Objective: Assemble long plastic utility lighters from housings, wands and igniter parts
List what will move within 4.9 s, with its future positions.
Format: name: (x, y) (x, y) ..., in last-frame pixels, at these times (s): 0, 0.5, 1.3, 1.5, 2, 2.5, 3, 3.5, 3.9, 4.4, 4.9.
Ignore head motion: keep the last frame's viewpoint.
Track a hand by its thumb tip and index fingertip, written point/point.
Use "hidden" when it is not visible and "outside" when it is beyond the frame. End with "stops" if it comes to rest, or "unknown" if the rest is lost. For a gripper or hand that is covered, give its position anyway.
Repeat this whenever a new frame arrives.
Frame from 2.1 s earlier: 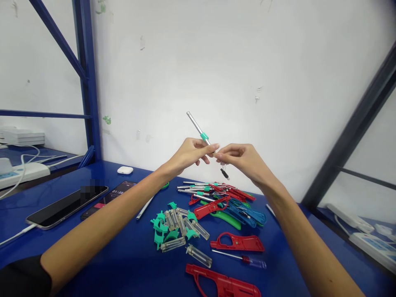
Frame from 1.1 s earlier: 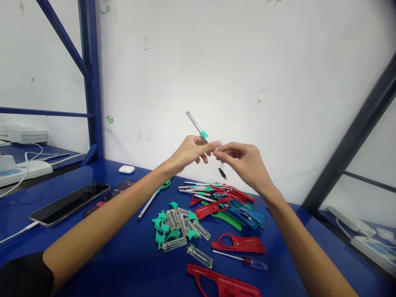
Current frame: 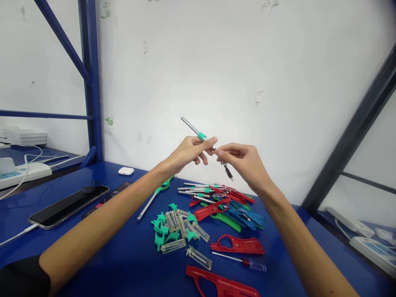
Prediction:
left hand: (223, 141)/(213, 154) (226, 141)/(217, 150) (226, 144)/(219, 149) (225, 146)/(218, 150) (225, 147)/(216, 150) (226, 147)/(215, 152) (226, 147)/(219, 149) (222, 144)/(214, 146) (222, 150)/(216, 151) (224, 149)/(217, 150) (227, 151)/(220, 152)
right hand: (215, 153)/(214, 155) (224, 150)/(220, 155) (222, 150)/(217, 154) (220, 151)/(217, 156) (219, 152)/(216, 155) (219, 150)/(219, 156) (220, 149)/(220, 155) (221, 149)/(220, 150) (217, 152)/(219, 158) (214, 152)/(209, 157) (215, 152)/(212, 154)

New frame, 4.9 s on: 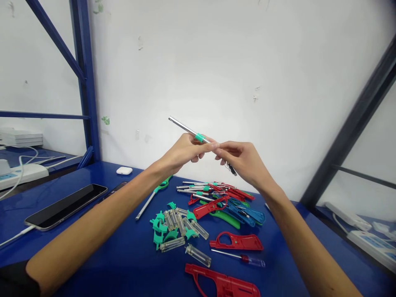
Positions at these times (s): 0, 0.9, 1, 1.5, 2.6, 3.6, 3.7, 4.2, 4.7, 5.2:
metal lighter wand with green collar and wired igniter: (200, 138) (206, 195) (197, 248) (188, 260) (174, 272) (169, 274) (169, 274) (169, 278) (165, 278) (166, 279)
red lighter housing half: (222, 283) (222, 283) (222, 283) (222, 283) (220, 294) outside outside outside outside outside
left hand: (224, 148)/(218, 149) (191, 190)/(187, 187) (180, 241)/(182, 237) (186, 265)/(202, 253) (167, 268)/(178, 278) (181, 279)/(193, 284) (181, 279)/(193, 282) (182, 286)/(187, 284) (178, 283)/(182, 285) (181, 284)/(186, 287)
right hand: (213, 149)/(210, 151) (233, 211)/(229, 208) (232, 262)/(223, 255) (216, 266)/(206, 259) (193, 296)/(187, 274) outside/(215, 287) outside/(214, 292) outside/(208, 294) outside/(209, 294) outside/(209, 296)

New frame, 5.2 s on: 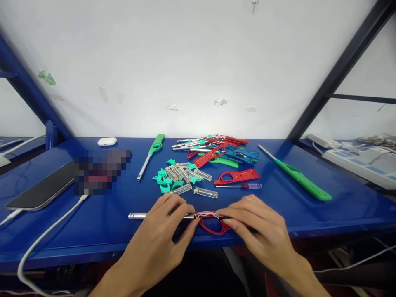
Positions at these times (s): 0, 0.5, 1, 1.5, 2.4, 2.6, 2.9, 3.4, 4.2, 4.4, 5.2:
left hand: (193, 215)/(198, 216) (194, 218)/(202, 216) (191, 218)/(202, 214) (192, 217)/(201, 215) (193, 218)/(202, 209) (188, 218)/(204, 207) (184, 218)/(203, 205) (186, 215)/(203, 204) (186, 218)/(202, 214) (184, 217)/(203, 213) (190, 217)/(201, 217)
right hand: (227, 218)/(219, 216) (226, 217)/(220, 214) (227, 217)/(220, 214) (226, 217)/(219, 214) (228, 215)/(220, 214) (230, 215)/(221, 212) (230, 215)/(221, 212) (230, 215)/(222, 212) (227, 222)/(217, 217) (226, 222)/(217, 217) (228, 216)/(228, 219)

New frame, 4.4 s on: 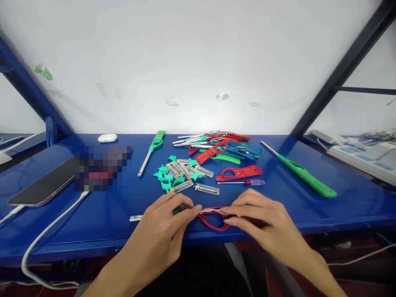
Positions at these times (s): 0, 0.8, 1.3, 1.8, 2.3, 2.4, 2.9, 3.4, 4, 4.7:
left hand: (186, 213)/(205, 209) (192, 213)/(203, 213) (189, 211)/(208, 205) (180, 211)/(210, 208) (180, 212)/(209, 208) (183, 212)/(209, 207) (179, 212)/(210, 207) (178, 214)/(209, 207) (176, 216)/(208, 209) (173, 219)/(210, 210)
right hand: (228, 219)/(219, 213) (230, 213)/(231, 215) (230, 210)/(231, 213) (233, 207)/(235, 213) (235, 202)/(233, 206) (235, 202)/(233, 207) (234, 203)/(234, 208) (231, 214)/(235, 216) (230, 220)/(234, 222) (231, 222)/(233, 225)

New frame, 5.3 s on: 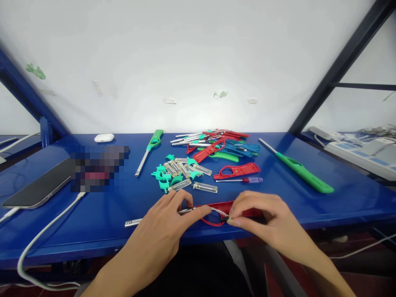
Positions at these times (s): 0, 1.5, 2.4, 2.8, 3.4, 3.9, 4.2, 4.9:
right hand: (228, 221)/(232, 223) (229, 218)/(219, 221) (230, 215)/(218, 207) (229, 216)/(223, 214) (230, 225)/(225, 230) (230, 220)/(220, 220) (229, 218)/(222, 219) (230, 210)/(225, 213)

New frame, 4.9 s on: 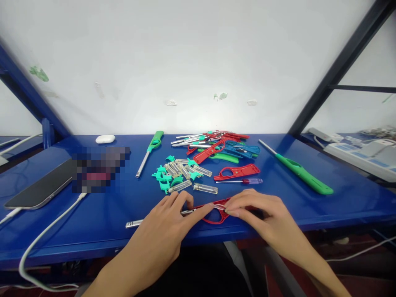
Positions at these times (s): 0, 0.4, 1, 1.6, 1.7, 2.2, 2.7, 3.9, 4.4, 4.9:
left hand: (168, 222)/(214, 205) (182, 213)/(207, 201) (189, 212)/(201, 213) (179, 214)/(204, 210) (179, 214)/(203, 210) (179, 214)/(203, 211) (182, 214)/(203, 212) stops
right hand: (230, 211)/(225, 214) (228, 212)/(224, 214) (229, 216)/(228, 217) (230, 213)/(227, 215) (230, 212)/(226, 214) (231, 217)/(231, 217) (222, 217)/(216, 204) unknown

